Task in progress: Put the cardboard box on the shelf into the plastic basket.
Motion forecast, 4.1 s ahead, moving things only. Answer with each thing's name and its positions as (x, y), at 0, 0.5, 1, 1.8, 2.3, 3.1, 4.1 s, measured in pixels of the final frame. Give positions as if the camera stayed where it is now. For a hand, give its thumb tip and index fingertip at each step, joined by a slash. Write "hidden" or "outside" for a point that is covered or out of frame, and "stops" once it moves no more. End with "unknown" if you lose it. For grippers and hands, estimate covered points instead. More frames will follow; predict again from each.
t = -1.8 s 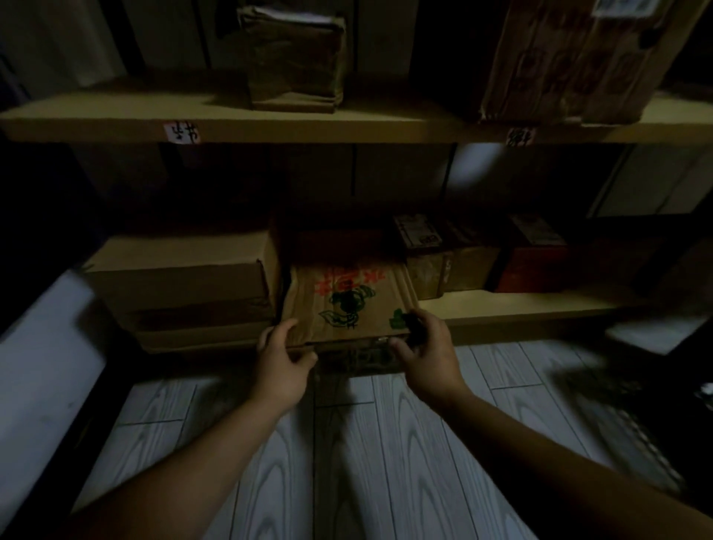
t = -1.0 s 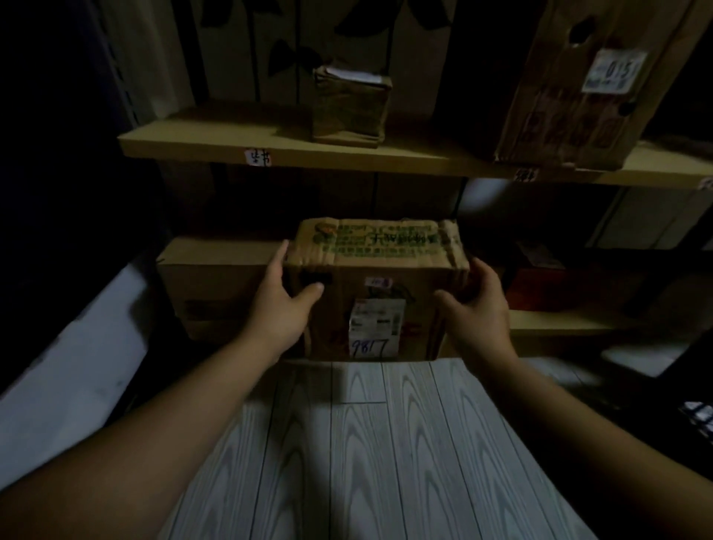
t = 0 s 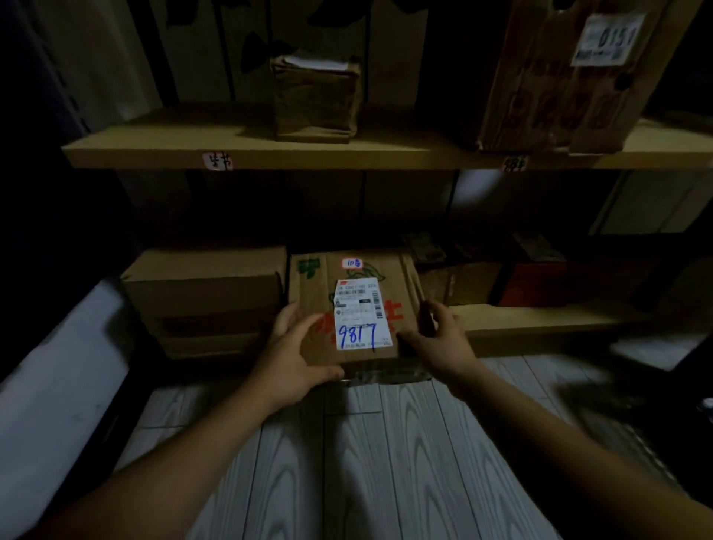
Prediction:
printed cardboard box marked 9817: (359, 312) (354, 302) (347, 287) (339, 297) stops
small narrow cardboard box with large white label: (429, 267) (429, 267) (429, 267) (429, 251) (445, 257) (469, 270) hidden
left hand: (340, 370)/(322, 311) (325, 339)/(337, 304) (343, 336)/(340, 281) (423, 288)/(423, 249) (431, 292)/(432, 278) (445, 321)/(422, 281) unknown
right hand: (399, 329)/(425, 294) (397, 338)/(404, 313) (382, 314)/(384, 277) (430, 291)/(438, 260) (454, 298)/(452, 285) (476, 328)/(482, 295) unknown

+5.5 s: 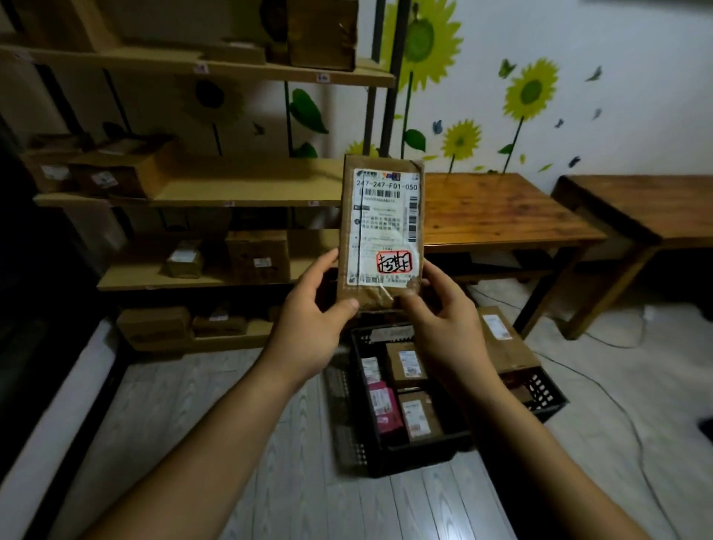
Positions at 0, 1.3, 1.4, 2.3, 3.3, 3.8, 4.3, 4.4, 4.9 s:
small narrow cardboard box with large white label: (381, 232) (415, 275) (407, 295) (376, 352) (348, 323) hidden hidden hidden hidden
left hand: (353, 297)/(338, 239) (406, 305)/(396, 291) (398, 323)/(390, 310) (378, 377)/(371, 371) (267, 326)/(258, 314) (256, 315)/(250, 304) (267, 312)/(271, 306) (268, 314)/(273, 308) (262, 332)/(256, 327)
right hand: (398, 288)/(410, 252) (422, 304)/(417, 292) (415, 323)/(408, 313) (380, 376)/(385, 372) (303, 324)/(307, 318) (278, 312)/(282, 306) (279, 314)/(282, 306) (278, 314)/(281, 305) (277, 334)/(277, 327)

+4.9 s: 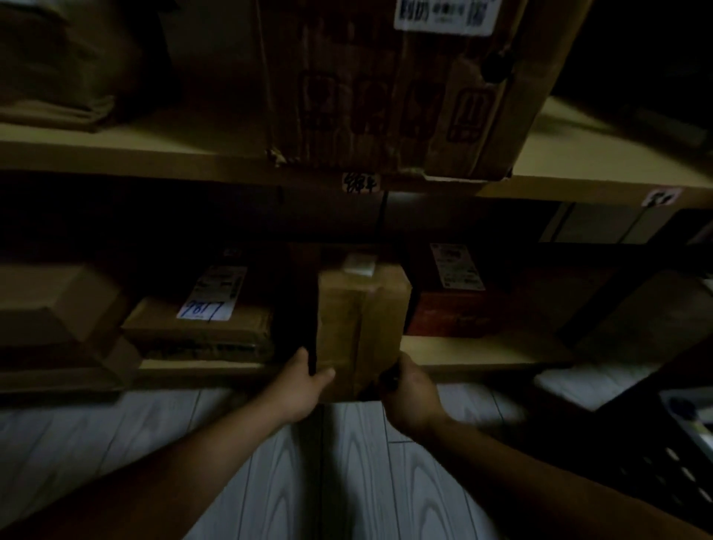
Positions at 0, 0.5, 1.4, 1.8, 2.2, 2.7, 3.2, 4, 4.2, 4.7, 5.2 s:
taped cardboard box with blue-cornered label: (361, 328) (351, 331) (352, 331) (346, 332) (347, 334) (352, 318) (365, 310) (681, 342) hidden hidden outside
left hand: (332, 366)/(311, 344) (328, 355)/(328, 347) (326, 340)/(316, 331) (321, 330)/(323, 316) (324, 343)/(308, 344) (340, 361)/(321, 328) (338, 368)/(319, 322) unknown
right hand: (378, 375)/(376, 354) (380, 346)/(375, 352) (360, 358)/(382, 339) (366, 337)/(362, 332) (372, 338)/(380, 315) (375, 353)/(370, 347) (363, 374)/(373, 346) unknown

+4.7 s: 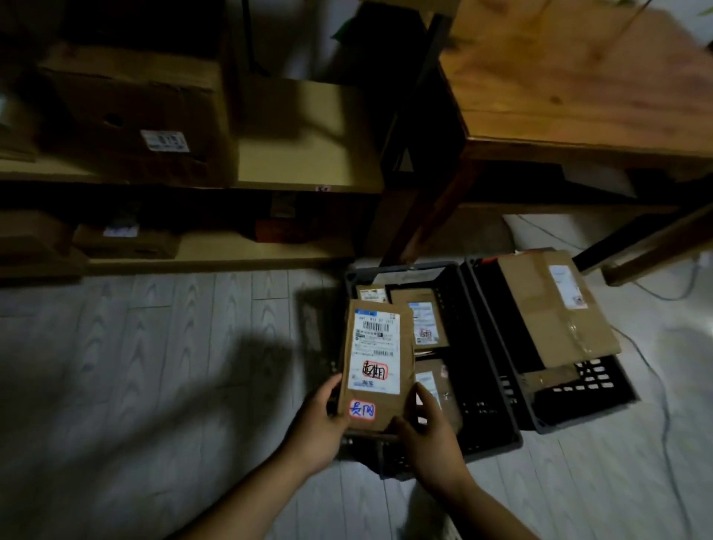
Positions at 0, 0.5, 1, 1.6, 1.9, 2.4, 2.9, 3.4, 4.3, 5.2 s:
taped cardboard box with blue-cornered label: (377, 365) (407, 380) (384, 387) (388, 385) (392, 395) stops
cardboard box with red sides and red print: (283, 220) (283, 220) (283, 220) (283, 220) (283, 220) (283, 220) (278, 219) (271, 220) (231, 250) (232, 251)
left hand: (357, 407)/(352, 370) (410, 415)/(405, 390) (404, 421)/(380, 399) (407, 406)/(389, 381) (319, 380)/(295, 351) (247, 290)/(229, 259) (257, 231)/(248, 208) (256, 234)/(255, 214) (211, 266)/(197, 242) (207, 249)/(193, 227)
right hand: (391, 419)/(396, 387) (438, 409)/(434, 377) (412, 416)/(409, 391) (408, 413)/(407, 385) (369, 378)/(375, 353) (306, 299)/(311, 288) (283, 236)/(289, 220) (275, 235)/(282, 222) (237, 265)/(252, 256) (251, 257)/(269, 228)

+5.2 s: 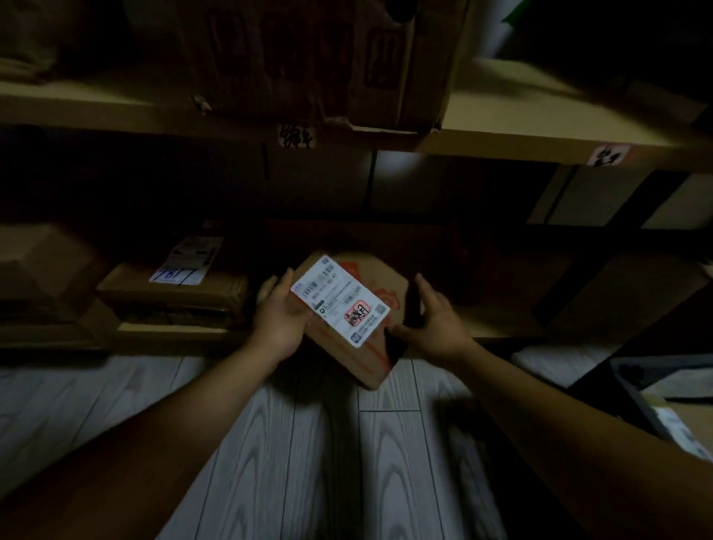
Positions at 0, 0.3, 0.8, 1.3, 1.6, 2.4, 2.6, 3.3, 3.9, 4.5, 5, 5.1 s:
cardboard box with red sides and red print: (351, 315) (348, 313) (359, 303) (409, 324) (540, 340) outside outside outside outside stops
flat cardboard box with label and two stickers: hidden hidden hidden hidden hidden hidden hidden hidden hidden (494, 246) (474, 266) (457, 266)
left hand: (313, 308)/(293, 269) (333, 334)/(309, 293) (320, 340)/(297, 279) (384, 335)/(327, 279) unknown
right hand: (390, 326)/(420, 274) (378, 321)/(394, 302) (387, 354)/(411, 314) (488, 322)/(493, 298) unknown

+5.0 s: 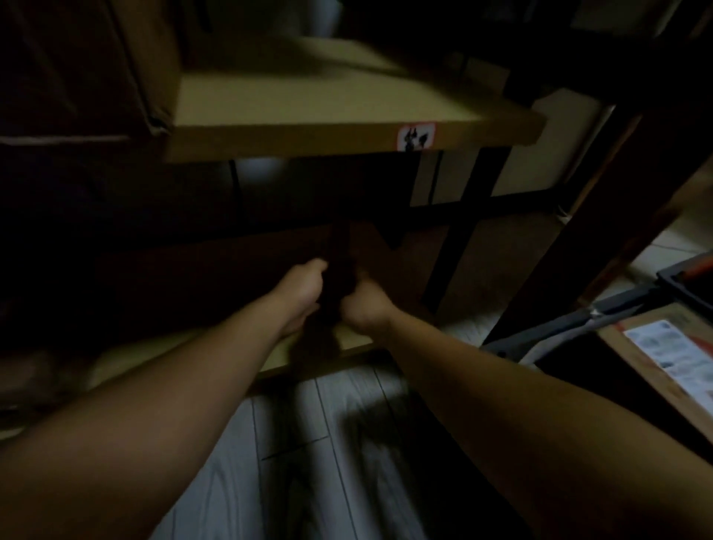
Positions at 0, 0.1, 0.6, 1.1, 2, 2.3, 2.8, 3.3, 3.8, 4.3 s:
flat cardboard box with label and two stickers: (339, 273) (317, 278) (172, 368) (168, 350) (181, 357) (234, 344) hidden hidden outside (673, 458)
left hand: (324, 263)/(340, 269) (297, 270)/(311, 266) (164, 401)/(186, 379) (141, 411)/(149, 374) (136, 461)/(105, 395) (133, 516)/(126, 400) unknown
right hand: (339, 298)/(337, 278) (316, 306)/(322, 268) (171, 407)/(197, 364) (227, 381)/(234, 362) (249, 418)/(255, 366) (334, 462)/(327, 388) unknown

